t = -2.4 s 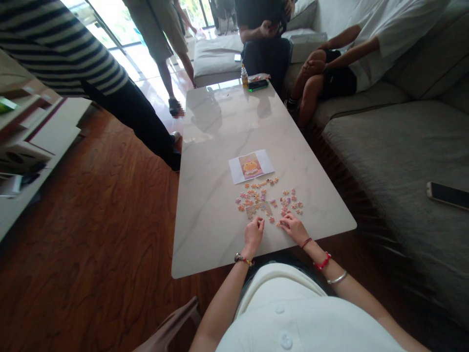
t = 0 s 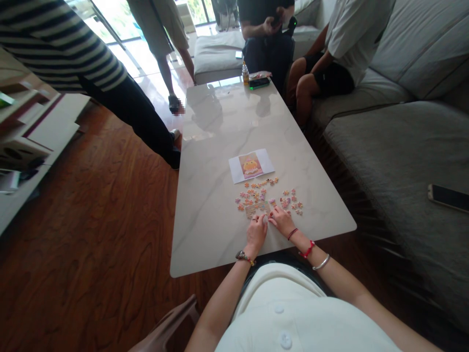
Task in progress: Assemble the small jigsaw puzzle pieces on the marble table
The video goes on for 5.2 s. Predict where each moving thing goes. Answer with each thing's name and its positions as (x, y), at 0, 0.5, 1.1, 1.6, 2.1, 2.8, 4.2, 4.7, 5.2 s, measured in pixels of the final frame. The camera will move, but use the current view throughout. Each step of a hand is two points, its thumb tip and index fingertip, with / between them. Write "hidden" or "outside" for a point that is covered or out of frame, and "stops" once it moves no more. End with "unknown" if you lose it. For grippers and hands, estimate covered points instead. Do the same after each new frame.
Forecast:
small orange jigsaw piece: (265, 217) (268, 218) (268, 221) (263, 219) (262, 214) (254, 218) (264, 220) (257, 217) (239, 213)
left hand: (266, 223)/(265, 216) (270, 217)/(269, 218) (273, 220)/(272, 222) (264, 221)/(265, 219) (262, 216)/(262, 213) (254, 223)/(256, 219) (264, 224)/(265, 220) (256, 220)/(257, 217) (239, 215)/(240, 212)
right hand: (270, 220)/(271, 218) (269, 220)/(268, 212) (271, 220)/(269, 216) (272, 218)/(269, 218) (282, 210)/(279, 208) (283, 201)/(278, 197) (273, 221)/(273, 222) (279, 206)/(279, 209) (271, 202)/(272, 203)

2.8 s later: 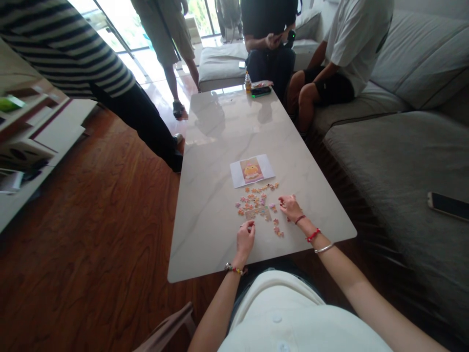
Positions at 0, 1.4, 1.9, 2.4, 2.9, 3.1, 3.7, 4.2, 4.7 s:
small orange jigsaw piece: (254, 223) (263, 225) (256, 222) (239, 217) hidden hidden hidden hidden hidden
left hand: (254, 228)/(256, 224) (264, 229)/(265, 225) (256, 225)/(257, 222) (239, 220)/(240, 216) (241, 219)/(242, 210) (240, 223)/(240, 212) (239, 223)/(236, 212) stops
right hand: (283, 206)/(278, 203) (273, 226)/(273, 227) (279, 212)/(279, 214) (271, 207)/(272, 208) (273, 195)/(272, 192) (265, 197)/(264, 197) (272, 196)/(271, 197) (272, 202)/(271, 204) (271, 202)/(270, 204)

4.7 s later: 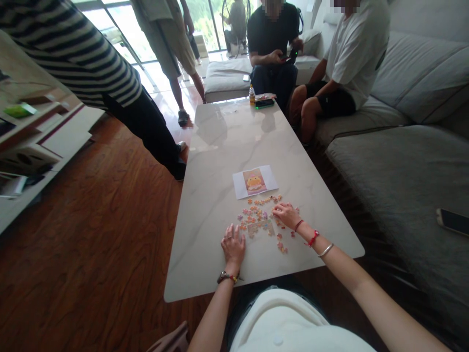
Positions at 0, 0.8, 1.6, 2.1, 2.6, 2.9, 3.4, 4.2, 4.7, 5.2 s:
small peach jigsaw piece: hidden hidden hidden (236, 218) (258, 218) (260, 206) (262, 198) (260, 192) (264, 202) (275, 242)
small pink jigsaw piece: hidden hidden hidden (294, 210) (270, 220) (266, 203) (265, 198) (262, 192) (266, 201) (278, 242)
left hand: (242, 237)/(239, 227) (242, 237)/(239, 227) (242, 238)/(239, 227) (237, 221)/(235, 217) (258, 219)/(256, 222) (261, 207)/(259, 208) (264, 199)/(263, 198) (262, 191)/(262, 192) (265, 201)/(264, 201) (276, 243)/(275, 243)
right hand: (276, 216)/(275, 217) (279, 205)/(279, 204) (274, 196)/(273, 198) (295, 210)/(295, 209) (273, 227)/(271, 217) (266, 204)/(265, 202) (264, 198)/(265, 197) (261, 191)/(262, 191) (265, 200)/(265, 200) (279, 242)/(278, 243)

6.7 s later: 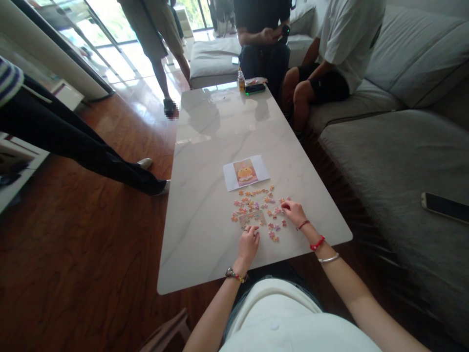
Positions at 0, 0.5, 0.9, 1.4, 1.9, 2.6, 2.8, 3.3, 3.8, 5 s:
small peach jigsaw piece: (258, 228) (252, 223) (244, 224) (244, 224) (242, 223) (242, 223) (244, 220) (257, 223) (262, 230) (269, 232)
left hand: (257, 234)/(260, 230) (252, 232)/(254, 224) (243, 234)/(244, 224) (244, 233)/(244, 224) (242, 233)/(242, 224) (242, 233)/(242, 223) (244, 230)/(244, 220) (256, 232)/(259, 225) (260, 237)/(263, 231) (267, 239)/(269, 233)
right hand: (284, 209)/(281, 209) (283, 202)/(280, 202) (272, 201)/(272, 201) (274, 201)/(273, 203) (264, 192)/(264, 192) (288, 199)/(286, 199) (292, 211)/(290, 209) (296, 213)/(295, 210) (296, 225)/(295, 223) (293, 231)/(290, 229)

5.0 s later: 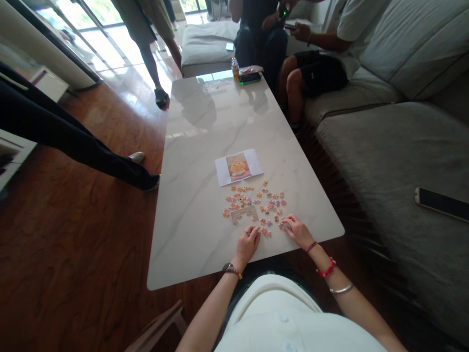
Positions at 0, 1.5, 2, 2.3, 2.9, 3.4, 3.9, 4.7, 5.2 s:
small peach jigsaw piece: (259, 229) (234, 229) (245, 190) (237, 188) (235, 188) (235, 189) (233, 194) (239, 236) (244, 237)
left hand: (258, 236)/(260, 230) (229, 238)/(235, 232) (240, 197)/(244, 192) (236, 193)/(239, 188) (236, 194)/(238, 188) (235, 195)/(237, 189) (232, 201)/(234, 195) (242, 245)/(240, 237) (246, 242)/(249, 236)
right hand: (284, 227)/(281, 225) (259, 223)/(259, 215) (264, 194)/(263, 194) (260, 182)/(260, 185) (259, 185)/(258, 185) (256, 185)/(256, 186) (255, 189)/(256, 190) (267, 229)/(267, 228) (283, 228)/(281, 223)

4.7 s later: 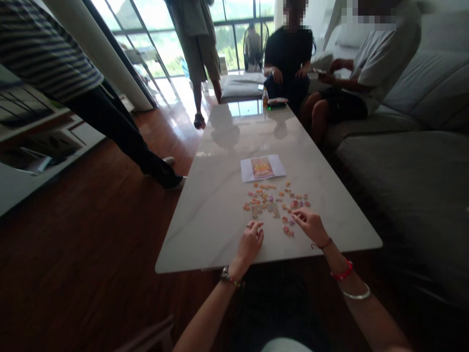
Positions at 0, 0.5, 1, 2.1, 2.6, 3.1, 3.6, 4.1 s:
small peach jigsaw piece: (262, 225) (266, 229) (273, 228) (254, 223) (254, 221) (267, 222) (278, 221) (277, 220)
left hand: (264, 235)/(262, 228) (268, 234)/(270, 230) (271, 235)/(274, 229) (254, 223)/(253, 223) (253, 223)/(254, 222) (268, 222)/(266, 224) (277, 221)/(277, 222) (277, 220)/(276, 220)
right hand: (293, 220)/(292, 222) (309, 224)/(307, 222) (307, 229)/(305, 227) (282, 229)/(278, 226) (289, 229)/(286, 227) (290, 227)/(286, 225) (287, 225)/(283, 222) (286, 222)/(283, 218)

